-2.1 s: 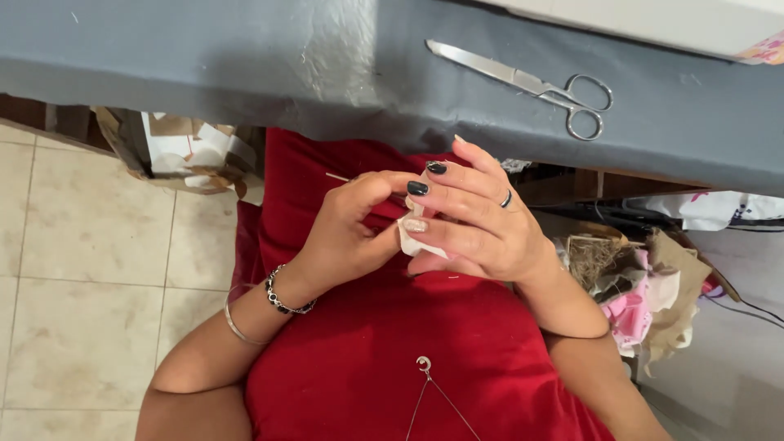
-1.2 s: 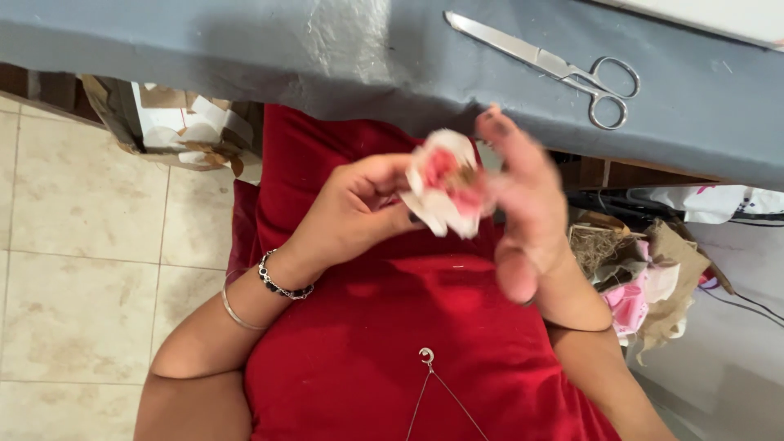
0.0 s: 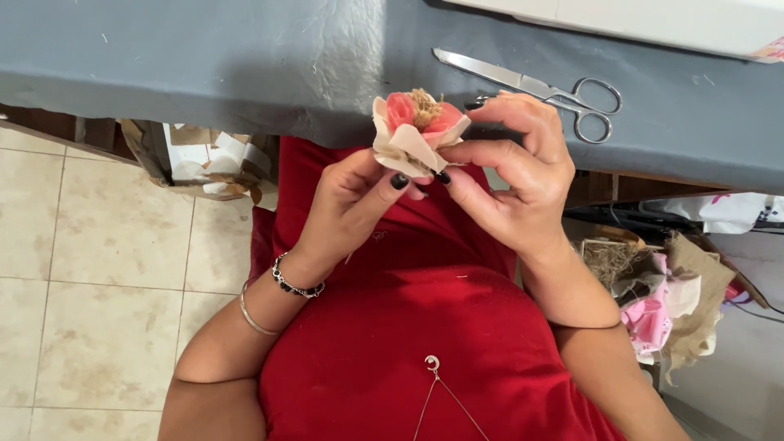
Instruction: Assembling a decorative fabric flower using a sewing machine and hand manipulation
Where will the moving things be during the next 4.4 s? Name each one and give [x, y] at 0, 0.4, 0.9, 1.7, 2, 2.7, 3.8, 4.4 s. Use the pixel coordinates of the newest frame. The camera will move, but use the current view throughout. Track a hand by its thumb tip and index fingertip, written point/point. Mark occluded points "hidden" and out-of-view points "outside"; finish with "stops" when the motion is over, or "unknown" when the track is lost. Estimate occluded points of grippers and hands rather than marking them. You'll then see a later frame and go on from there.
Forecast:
pink and cream fabric flower on a stick: [416, 132] [405, 147] [420, 225] [423, 231] [422, 228] [413, 243] [408, 229] [405, 222]
left hand: [407, 177]/[422, 176] [408, 190]/[405, 184] [413, 217]/[407, 204] [436, 248]/[427, 184] [439, 265]/[425, 173] [427, 242]/[431, 175] [431, 255]/[411, 139] [433, 265]/[431, 153]
right hand: [448, 152]/[450, 150] [456, 180]/[485, 178] [433, 245]/[456, 163] [432, 267]/[447, 200] [426, 258]/[432, 212] [423, 255]/[416, 234] [431, 217]/[445, 230] [421, 225]/[437, 234]

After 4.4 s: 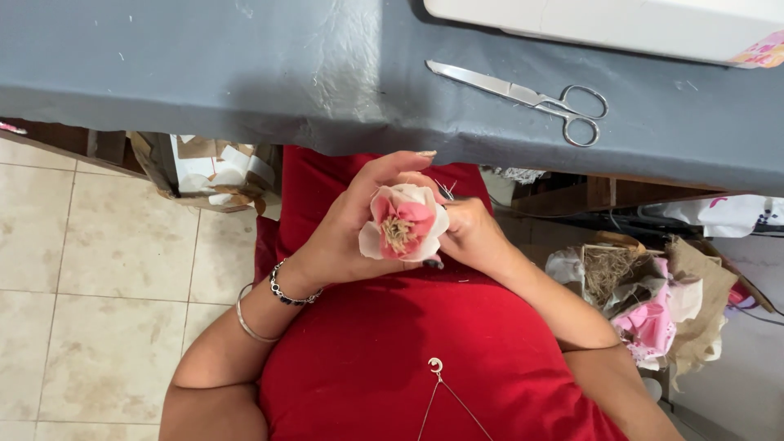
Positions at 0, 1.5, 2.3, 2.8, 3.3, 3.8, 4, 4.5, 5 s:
pink and cream fabric flower on a stick: [403, 223] [411, 228] [374, 225] [372, 231] [378, 239] [384, 240] stops
silver metal scissors: [528, 97] [528, 97] [543, 102] [600, 132] [520, 256] [519, 256] [521, 256] [522, 256] [532, 254]
left hand: [429, 261]/[425, 155] [404, 226]/[394, 225] [338, 216]/[344, 207] [332, 217]/[341, 210] [332, 211]/[348, 211] [339, 212]/[353, 212] stops
right hand: [420, 228]/[435, 237] [415, 212]/[414, 205] [599, 125]/[572, 78] [586, 203]/[582, 175] [534, 314]/[536, 263] [527, 304]/[541, 266] [531, 307]/[545, 264] stops

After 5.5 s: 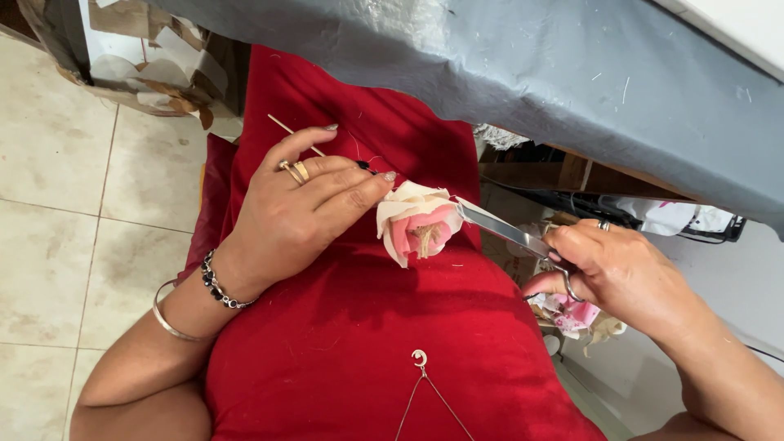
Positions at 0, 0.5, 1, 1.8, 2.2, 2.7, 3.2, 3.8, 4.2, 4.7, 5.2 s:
pink and cream fabric flower on a stick: [418, 222] [418, 222] [411, 251] [421, 247] [420, 247] [427, 248] [437, 251] [464, 255] [463, 258] [456, 269] [429, 248]
silver metal scissors: [535, 245] [542, 245] [537, 247] [505, 255] [526, 248] [540, 251] [582, 234] [570, 155] [596, 162] [589, 164] [607, 268]
left hand: [368, 175]/[389, 176] [369, 175]/[387, 176] [386, 194]/[399, 190] [389, 203]/[401, 194] [390, 205]/[404, 195] [402, 190]/[417, 187] [409, 191]/[424, 196] [433, 194]/[446, 203] [432, 197]/[450, 207] [440, 228]/[455, 224] [414, 209]/[427, 209]
right hand: [532, 296]/[559, 255] [532, 292]/[555, 263] [534, 296]/[549, 251] [491, 305]/[512, 267] [507, 305]/[527, 268] [543, 279]/[559, 247] [541, 295]/[555, 257] [501, 239]/[520, 228] [512, 225]/[544, 222] [502, 235]/[533, 228] [590, 311]/[582, 309]

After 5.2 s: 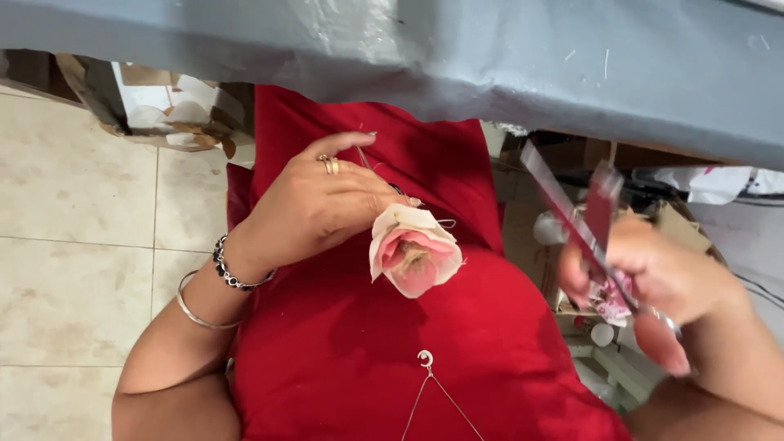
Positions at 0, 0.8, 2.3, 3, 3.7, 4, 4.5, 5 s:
pink and cream fabric flower on a stick: [414, 249] [430, 258] [401, 256] [414, 255] [301, 198] [291, 158] [280, 112] [340, 31]
silver metal scissors: [597, 251] [523, 273] [530, 267] [518, 265] [564, 104] outside outside outside
left hand: [393, 212]/[409, 211] [406, 218]/[426, 215] [370, 201]/[390, 200] [384, 210]/[407, 207] [280, 191]/[307, 204] [312, 132]/[310, 145] [325, 180]/[331, 123] [385, 134]/[371, 107]
right hand: [591, 297]/[589, 295] [584, 346]/[557, 309] [568, 342]/[570, 293] [559, 336]/[563, 293] [607, 166]/[583, 118] [481, 42]/[460, 22] outside/[552, 30] [383, 188]/[376, 175]

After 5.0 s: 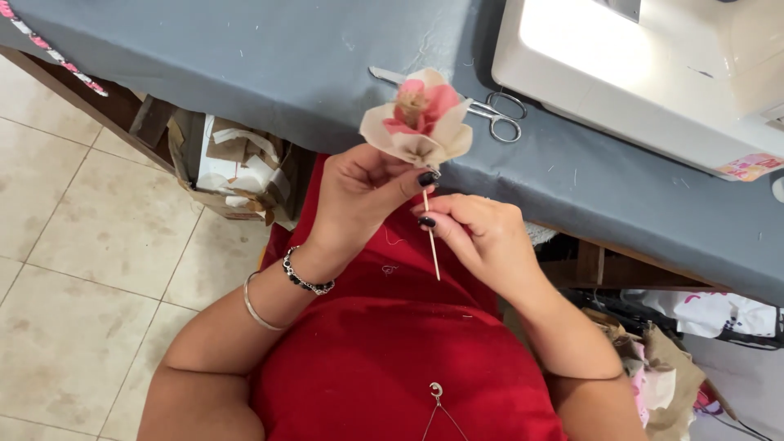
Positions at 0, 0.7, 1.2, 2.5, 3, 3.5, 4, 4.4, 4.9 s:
pink and cream fabric flower on a stick: [418, 120] [429, 129] [441, 175] [467, 225] [463, 236] [464, 240] stops
left hand: [433, 181]/[425, 166] [437, 178]/[429, 170] [432, 205]/[426, 200] [442, 233]/[441, 215] [440, 244]/[446, 220] [442, 247]/[449, 226] [446, 246]/[448, 229] [448, 244]/[451, 230] [434, 229]/[447, 228]
right hand: [425, 217]/[421, 210] [426, 213]/[424, 214] [451, 210]/[449, 208] [488, 222]/[486, 225] [478, 234]/[476, 234] [479, 239]/[476, 239] [472, 243]/[477, 242] [474, 243]/[476, 244] [481, 248]/[482, 245]

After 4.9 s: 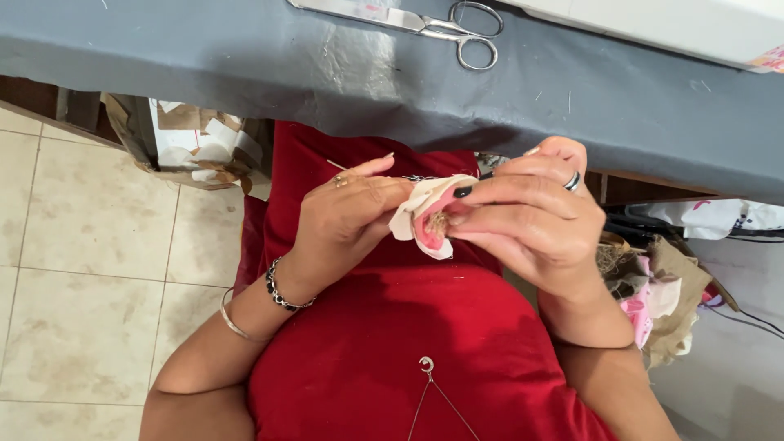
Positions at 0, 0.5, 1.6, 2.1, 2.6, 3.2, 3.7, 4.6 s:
left hand: [401, 200]/[416, 196] [411, 208]/[418, 200] [411, 215]/[423, 208] [410, 213]/[417, 207] [411, 215]/[417, 208] [417, 221]/[414, 205] [413, 216]/[419, 211] [411, 216]/[415, 204]
right hand: [453, 223]/[455, 219] [446, 228]/[446, 211] [453, 220]/[455, 214] [451, 235]/[464, 213] [443, 220]/[451, 228] [451, 231]/[464, 232] [438, 226]/[439, 218] [459, 240]/[476, 213]

